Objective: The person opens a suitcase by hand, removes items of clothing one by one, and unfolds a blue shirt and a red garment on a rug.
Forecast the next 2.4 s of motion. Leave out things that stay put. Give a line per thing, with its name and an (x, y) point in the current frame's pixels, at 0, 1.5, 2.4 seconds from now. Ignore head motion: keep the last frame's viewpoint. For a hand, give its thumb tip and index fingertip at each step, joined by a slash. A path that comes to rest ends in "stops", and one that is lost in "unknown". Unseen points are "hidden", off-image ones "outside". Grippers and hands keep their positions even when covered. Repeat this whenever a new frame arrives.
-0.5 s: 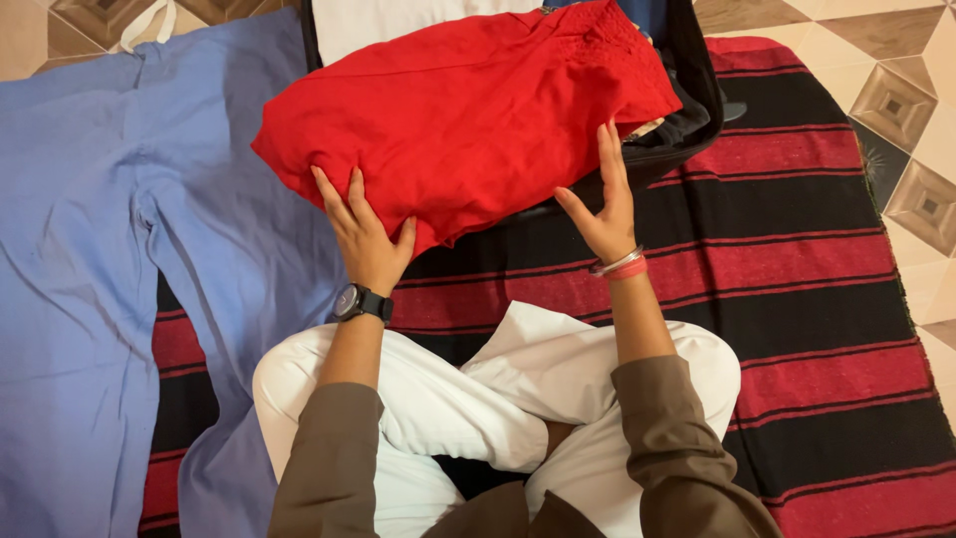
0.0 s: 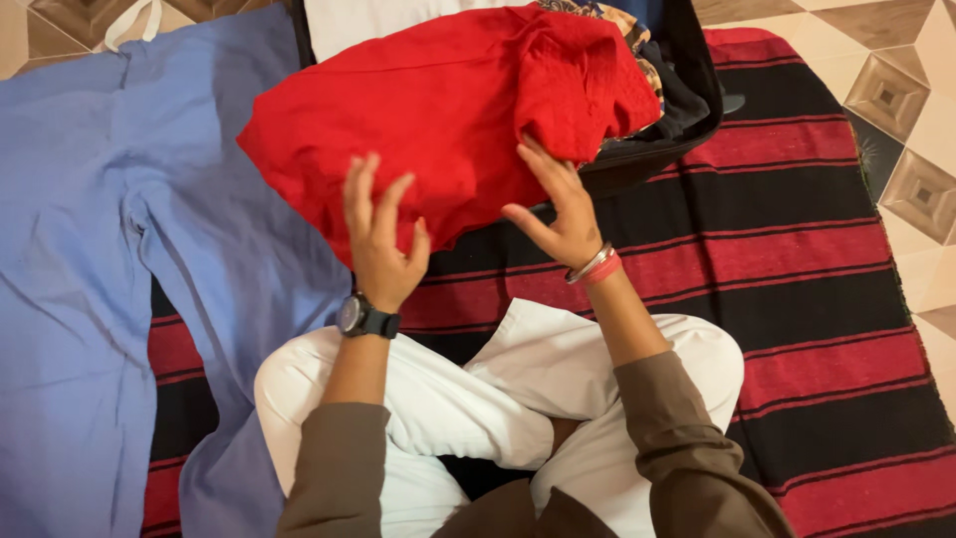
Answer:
red garment: (448, 123) (435, 141) (417, 140)
left hand: (419, 221)/(409, 177) (455, 216)/(449, 184) (417, 187)/(382, 152)
right hand: (512, 206)/(530, 146) (537, 135)/(571, 92) (458, 230)/(448, 198)

